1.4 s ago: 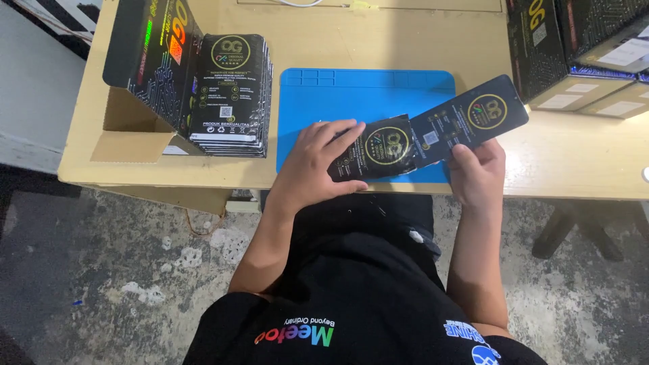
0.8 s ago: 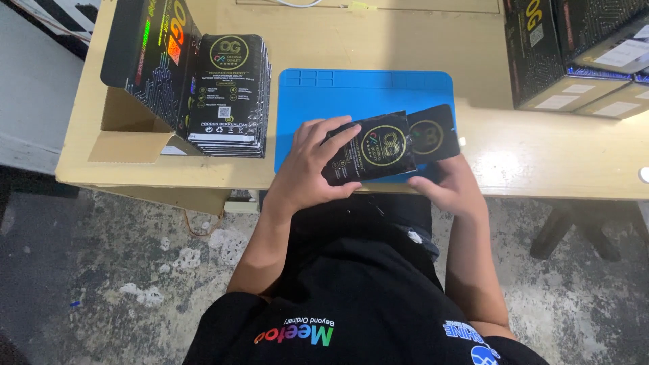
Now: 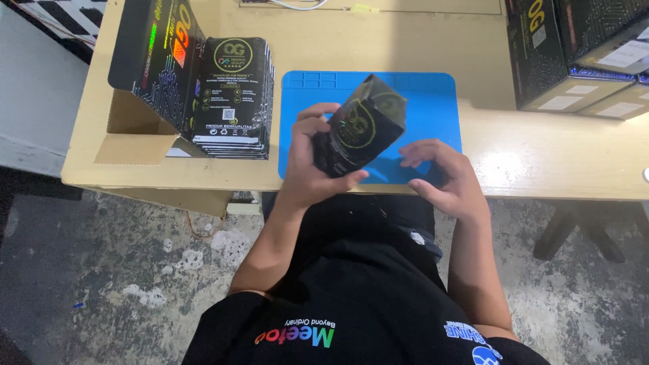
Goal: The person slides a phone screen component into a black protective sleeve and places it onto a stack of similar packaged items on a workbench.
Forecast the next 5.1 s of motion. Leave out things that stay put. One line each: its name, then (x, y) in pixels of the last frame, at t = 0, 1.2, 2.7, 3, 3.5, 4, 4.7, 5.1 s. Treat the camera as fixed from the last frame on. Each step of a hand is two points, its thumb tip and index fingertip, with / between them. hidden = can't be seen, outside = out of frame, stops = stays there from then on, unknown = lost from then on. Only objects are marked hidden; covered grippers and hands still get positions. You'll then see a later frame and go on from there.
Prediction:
black bubble sleeve with gold logo: (359, 127) (494, 109) (530, 115) stops
black bubble sleeve with gold logo: (231, 90) (231, 90) (231, 90) (231, 90) (278, 128) (400, 147) (392, 149) (389, 157)
left hand: (367, 175)/(326, 130) (412, 170)/(410, 141) (260, 163)/(243, 137) (249, 158)/(230, 127) (257, 177)/(262, 173) (342, 165)/(363, 133) (358, 177)/(343, 113) (357, 174)/(343, 122)
right hand: (406, 183)/(404, 157) (491, 142)/(493, 127) (491, 154)/(495, 143) (463, 182)/(452, 173) (438, 175)/(429, 166) (456, 162)/(465, 153) (434, 167)/(452, 166) (432, 167)/(428, 165)

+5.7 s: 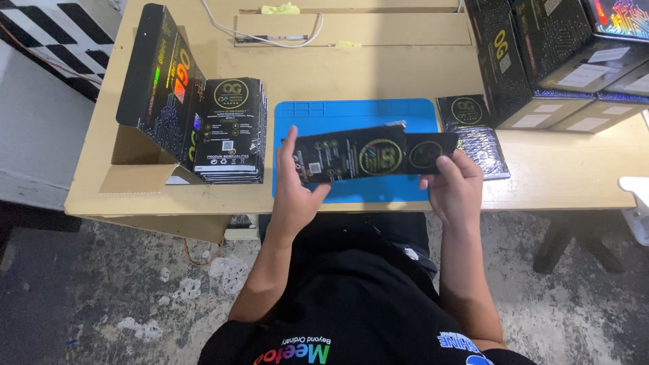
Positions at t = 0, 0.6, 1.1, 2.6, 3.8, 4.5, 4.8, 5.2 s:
black bubble sleeve with gold logo: (347, 155) (340, 144) (355, 177) (355, 200) stops
phone screen with printed film: (418, 153) (443, 123) (420, 136) (380, 174) (382, 174) (372, 155) (368, 151) (366, 153)
left hand: (324, 180)/(290, 124) (340, 176)/(309, 131) (344, 175)/(339, 160) (340, 193)/(344, 183) (342, 197)/(344, 176) (322, 177)/(314, 148) (325, 179)/(311, 142) (317, 179)/(306, 143)
right hand: (437, 158)/(431, 157) (462, 155)/(459, 146) (450, 163)/(445, 154) (442, 167)/(445, 164) (433, 168)/(435, 172) (407, 183)/(411, 185) (405, 192)/(410, 193) (408, 195)/(413, 195)

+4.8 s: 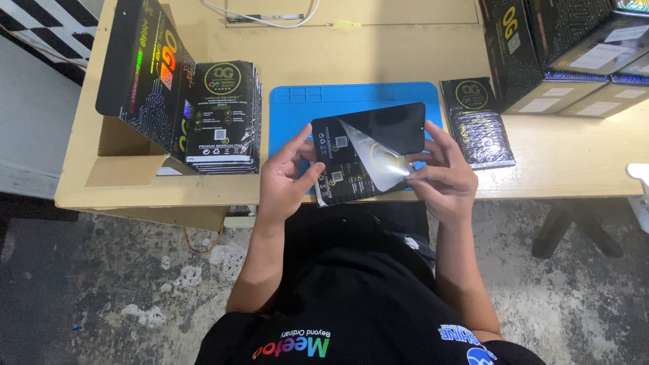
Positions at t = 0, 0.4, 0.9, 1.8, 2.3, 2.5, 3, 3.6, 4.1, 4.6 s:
left hand: (322, 166)/(307, 128) (315, 166)/(302, 128) (308, 165)/(298, 130) stops
right hand: (406, 179)/(412, 180) (409, 182)/(414, 182) (412, 181)/(416, 182) (419, 180)/(420, 179) stops

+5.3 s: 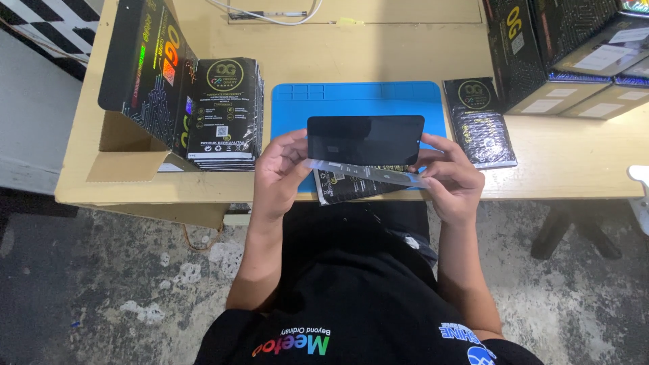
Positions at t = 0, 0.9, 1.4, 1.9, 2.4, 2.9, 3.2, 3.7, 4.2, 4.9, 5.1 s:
phone screen with printed film: (365, 141) (366, 140) (366, 140) (367, 140) (368, 144) (368, 149) (365, 155) (362, 166) (364, 172) stops
left hand: (312, 160)/(305, 130) (313, 163)/(305, 132) (312, 163)/(305, 132) (314, 163)/(306, 133) (314, 163)/(308, 132) (316, 164)/(308, 129) (313, 172)/(313, 130) (310, 183)/(326, 149) (309, 169)/(323, 161) (302, 164)/(315, 170) (301, 162)/(313, 170)
right hand: (421, 179)/(422, 177) (422, 178)/(422, 178) (423, 179)/(424, 178) (424, 171)/(426, 173) (436, 164)/(436, 160) (429, 161)/(428, 161) (424, 167)/(423, 166) (420, 174)/(418, 173) (426, 170)/(424, 171) (432, 160)/(427, 166) (429, 161)/(424, 166)

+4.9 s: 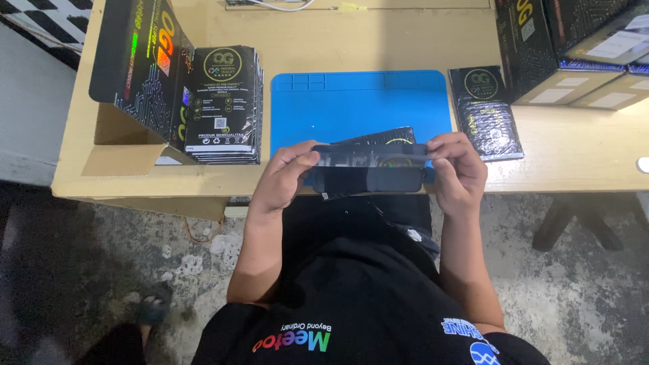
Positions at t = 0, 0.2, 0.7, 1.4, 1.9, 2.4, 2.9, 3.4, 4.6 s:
phone screen with printed film: (367, 169) (366, 169) (368, 169) (373, 171) (371, 165) (361, 140) (346, 105) stops
left hand: (304, 157)/(316, 163) (303, 155)/(314, 163) (307, 156)/(316, 170) (323, 161)/(331, 175) (315, 157)/(325, 174) (308, 149)/(322, 144) (321, 151)/(316, 135) (322, 154)/(316, 136) (320, 157)/(315, 140)
right hand: (438, 154)/(432, 160) (435, 155)/(430, 161) (438, 155)/(433, 159) (450, 158)/(444, 163) (449, 163)/(443, 168) (446, 156)/(440, 159) (434, 159)/(430, 159) (351, 190)/(354, 118) (362, 155)/(364, 111)

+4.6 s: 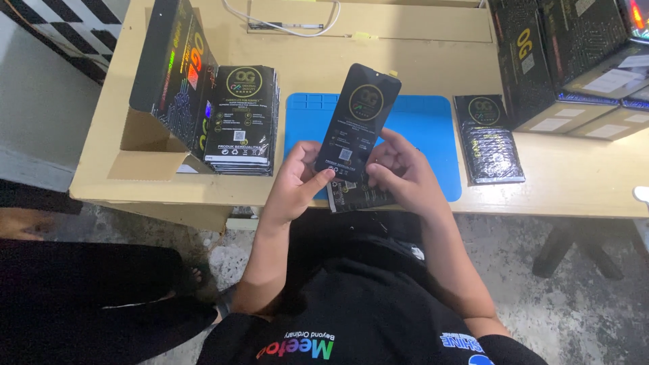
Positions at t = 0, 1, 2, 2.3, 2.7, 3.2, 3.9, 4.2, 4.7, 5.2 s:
phone screen with printed film: (358, 124) (364, 132) (364, 133) (380, 122) (372, 119) (377, 123) (376, 122) (364, 123) (340, 121) (314, 119)
left hand: (331, 170)/(327, 153) (344, 183)/(333, 157) (353, 182)/(338, 162) (374, 174)/(354, 158) (368, 172)/(350, 155) (373, 174)/(354, 158) (369, 173)/(347, 141) (368, 174)/(354, 128) (343, 167)/(352, 134) (327, 184)/(325, 134)
right hand: (371, 169)/(374, 128) (359, 179)/(356, 155) (364, 170)/(356, 158) (385, 156)/(372, 157) (411, 144)/(368, 151) (394, 152)/(375, 158) (380, 161)/(370, 153) (360, 174)/(359, 145) (347, 194)/(350, 147) (357, 189)/(342, 186)

